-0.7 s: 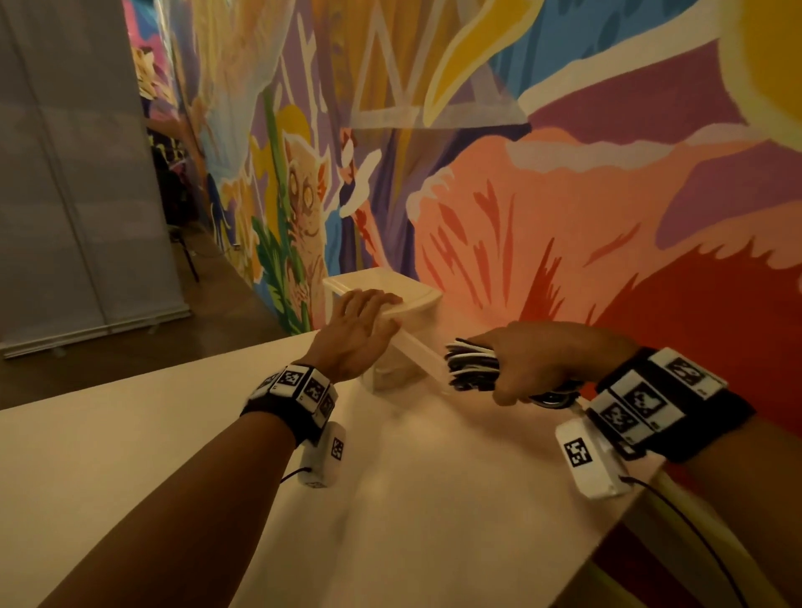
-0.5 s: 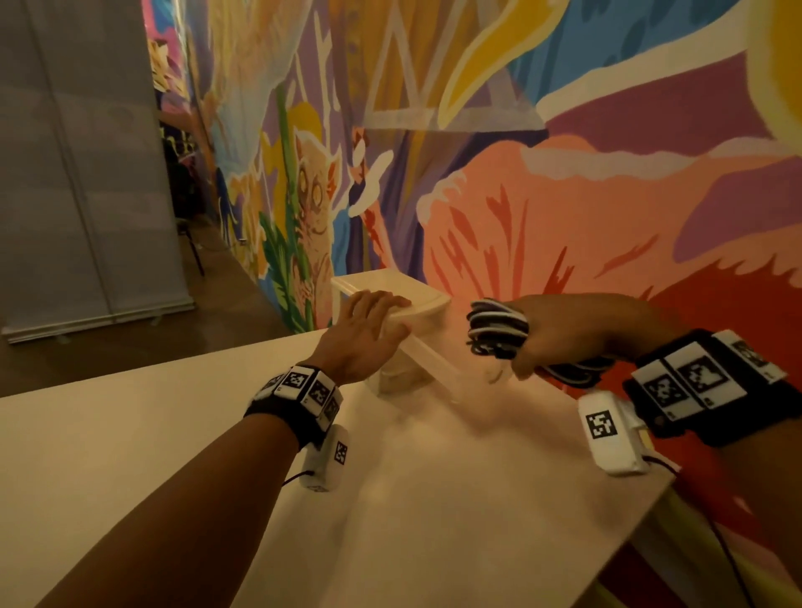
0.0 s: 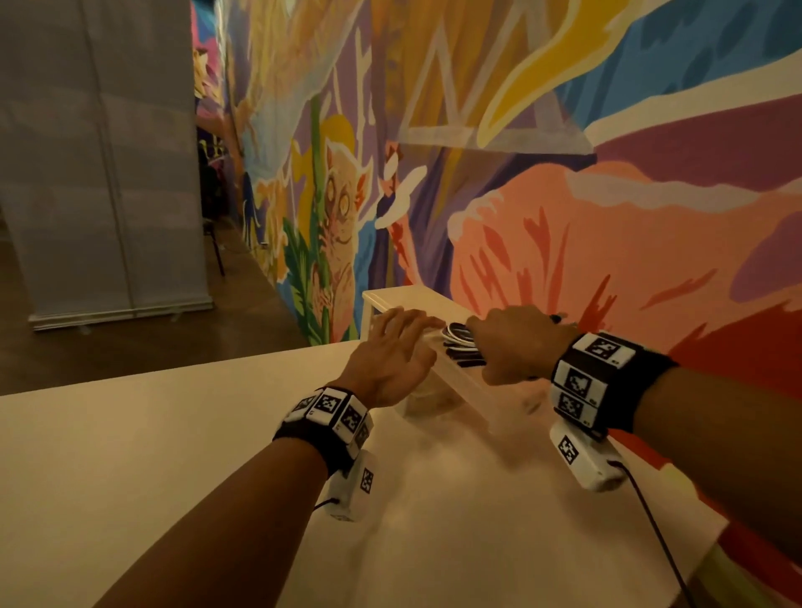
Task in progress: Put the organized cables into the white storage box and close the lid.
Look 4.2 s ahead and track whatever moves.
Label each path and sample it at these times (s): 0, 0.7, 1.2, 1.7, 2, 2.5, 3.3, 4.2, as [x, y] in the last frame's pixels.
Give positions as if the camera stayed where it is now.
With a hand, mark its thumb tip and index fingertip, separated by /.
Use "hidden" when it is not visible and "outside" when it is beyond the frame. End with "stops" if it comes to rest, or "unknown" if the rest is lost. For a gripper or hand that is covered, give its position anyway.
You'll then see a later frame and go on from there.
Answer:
bundle of black and white cables: [486, 343] [472, 357] [470, 358] [468, 358] [454, 351] [493, 370] [476, 388] [470, 385]
white storage box with drawers: [417, 341] [417, 341] [417, 341] [417, 341] [417, 341] [414, 342] [435, 359] [441, 357]
clear plastic drawer: [486, 386] [486, 386] [486, 386] [486, 386] [486, 386] [486, 386] [475, 412] [466, 406]
left hand: [430, 348]/[439, 322] [464, 399]/[441, 319] [469, 397]/[444, 326] [465, 395]/[446, 325] [456, 394]/[449, 333] [454, 398]/[446, 341] [404, 358]/[433, 338] [454, 359]/[435, 325]
right hand: [486, 365]/[481, 338] [479, 374]/[476, 318] unknown

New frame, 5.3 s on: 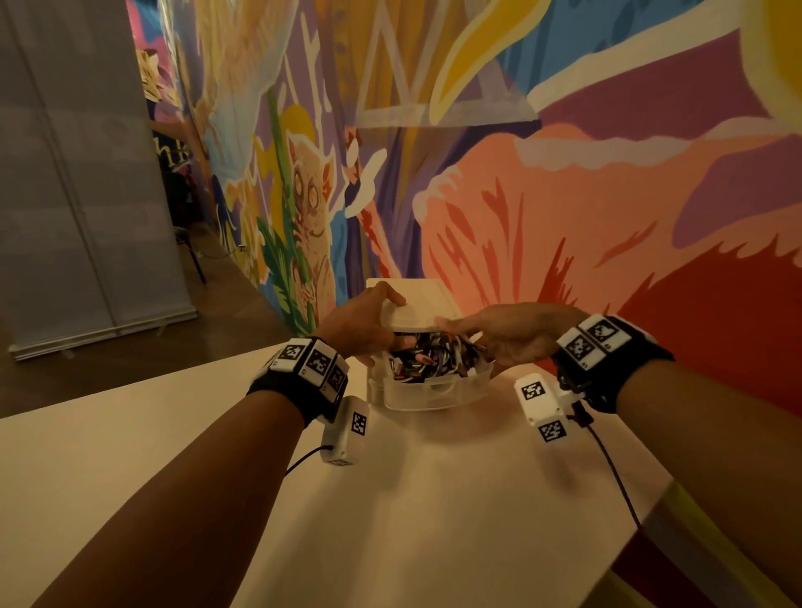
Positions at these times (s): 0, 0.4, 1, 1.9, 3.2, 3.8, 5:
bundle of black and white cables: [432, 357] [426, 359] [423, 358] [425, 353] [420, 336] hidden hidden
clear plastic drawer: [434, 380] [431, 381] [428, 382] [429, 375] [412, 355] [413, 337] [421, 329]
left hand: [411, 346]/[402, 306] [408, 346]/[402, 306] [402, 338]/[405, 304] [413, 343]/[403, 298] [416, 339]/[400, 296] [407, 334]/[397, 296] [420, 318]/[403, 298]
right hand: [439, 332]/[446, 350] [443, 351]/[454, 355] [426, 357]/[443, 353] [419, 348]/[444, 286] [416, 354]/[409, 327] [436, 335]/[434, 308] [434, 394]/[430, 396]

